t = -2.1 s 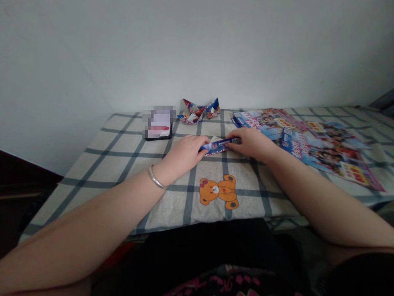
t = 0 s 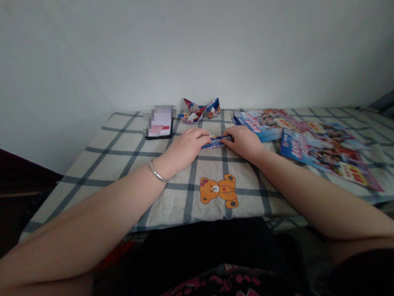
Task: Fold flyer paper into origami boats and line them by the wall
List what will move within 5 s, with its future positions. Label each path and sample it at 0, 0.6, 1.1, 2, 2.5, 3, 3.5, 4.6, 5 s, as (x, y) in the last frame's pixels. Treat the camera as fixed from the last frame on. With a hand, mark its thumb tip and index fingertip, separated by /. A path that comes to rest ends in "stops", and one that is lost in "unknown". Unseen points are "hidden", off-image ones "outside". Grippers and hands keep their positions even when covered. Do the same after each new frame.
left hand: (202, 144)/(209, 143) (210, 157)/(216, 148) (210, 157)/(213, 151) (200, 153)/(191, 155) (203, 153)/(194, 154) (204, 152)/(196, 154) (203, 150)/(203, 141) (207, 153)/(204, 152) (204, 145)/(201, 143)
right hand: (222, 140)/(224, 140) (223, 143)/(220, 145) (225, 147)/(219, 148) (239, 141)/(234, 142) (240, 138)/(234, 138) (238, 138)/(235, 138) (231, 140)/(229, 138) (227, 150)/(225, 152) (222, 143)/(227, 148)

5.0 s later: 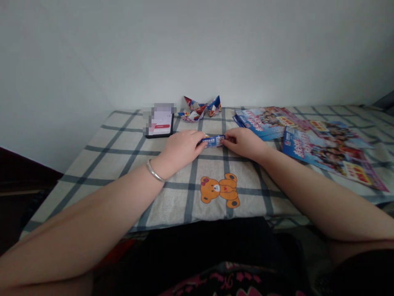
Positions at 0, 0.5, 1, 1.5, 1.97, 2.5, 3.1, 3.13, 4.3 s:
left hand: (205, 143)/(202, 142) (204, 143)/(204, 137) (209, 150)/(207, 149) (206, 141)/(208, 138) (203, 141)/(202, 139) (204, 141)/(207, 140) (204, 148)/(212, 145) stops
right hand: (223, 142)/(228, 146) (223, 143)/(227, 145) (229, 145)/(225, 145) (223, 139)/(224, 141) (222, 138)/(225, 139) (222, 138)/(224, 139) (223, 139)/(218, 139) (222, 141)/(217, 141) (232, 140)/(227, 141)

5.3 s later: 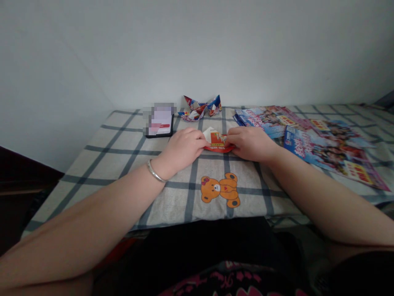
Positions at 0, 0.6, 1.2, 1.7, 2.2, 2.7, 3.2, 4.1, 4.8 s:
left hand: (203, 147)/(207, 147) (206, 141)/(202, 142) (204, 138)/(201, 138) (205, 141)/(211, 140) (207, 148)/(215, 146) (207, 149)/(215, 147) (207, 150)/(216, 146) (206, 150)/(219, 145) (207, 151)/(213, 149)
right hand: (233, 147)/(228, 148) (223, 144)/(224, 144) (221, 138)/(222, 138) (223, 138)/(224, 138) (226, 137)/(226, 137) (227, 143)/(221, 145) (231, 145)/(223, 147) (245, 142)/(239, 143) (229, 145)/(222, 149)

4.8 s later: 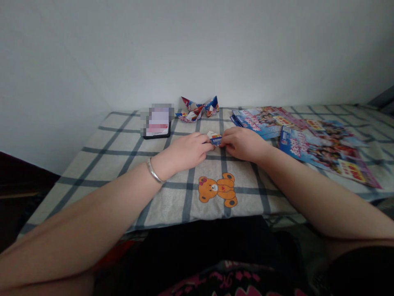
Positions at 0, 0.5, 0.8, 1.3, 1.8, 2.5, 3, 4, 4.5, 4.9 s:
partly folded flyer paper: (214, 139) (210, 142) (210, 142) (209, 140) (209, 138) (209, 141) (209, 143) (207, 140) stops
left hand: (205, 151)/(211, 149) (187, 153)/(189, 157) (193, 146)/(190, 147) (199, 148)/(199, 139) (197, 145)/(200, 132) (198, 148)/(203, 149) (209, 164)/(210, 152) (213, 165)/(217, 151) stops
right hand: (227, 145)/(220, 149) (228, 144)/(222, 148) (228, 145)/(220, 148) (223, 142)/(219, 133) (224, 142)/(215, 133) (227, 148)/(223, 144) (225, 147)/(222, 149) (220, 145)/(217, 140) (222, 145)/(217, 127) (226, 140)/(218, 126)

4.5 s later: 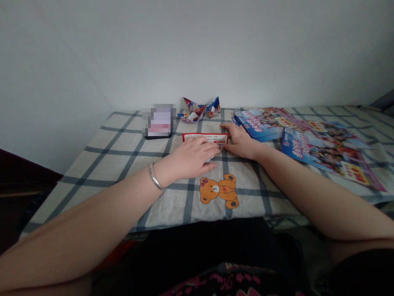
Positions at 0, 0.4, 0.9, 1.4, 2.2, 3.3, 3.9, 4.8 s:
partly folded flyer paper: (208, 141) (208, 140) (207, 140) (213, 144) (210, 151) (213, 142) (211, 144) (210, 147)
left hand: (215, 166)/(219, 152) (217, 165)/(221, 151) (216, 164)/(218, 154) (208, 162)/(214, 151) (209, 163)/(213, 142) (203, 146)/(212, 132) (201, 150)/(214, 147) (205, 146)/(204, 146)
right hand: (223, 146)/(219, 127) (227, 141)/(219, 126) (224, 144)/(217, 128) (226, 144)/(218, 127) (222, 148)/(211, 130) (225, 138)/(221, 136) (220, 146)/(217, 144) (218, 148)/(216, 151)

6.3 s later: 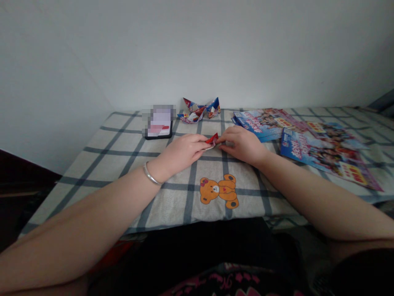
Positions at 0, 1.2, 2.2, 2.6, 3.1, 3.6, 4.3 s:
left hand: (203, 151)/(212, 148) (203, 150)/(212, 146) (204, 147)/(200, 144) (198, 140)/(201, 136) (203, 150)/(208, 147) (207, 157)/(209, 149) (207, 162)/(214, 161)
right hand: (220, 147)/(216, 144) (222, 142)/(221, 142) (219, 144)/(218, 146) (223, 140)/(223, 144) (225, 144)/(223, 142) (225, 146)/(219, 149) (220, 154)/(220, 156)

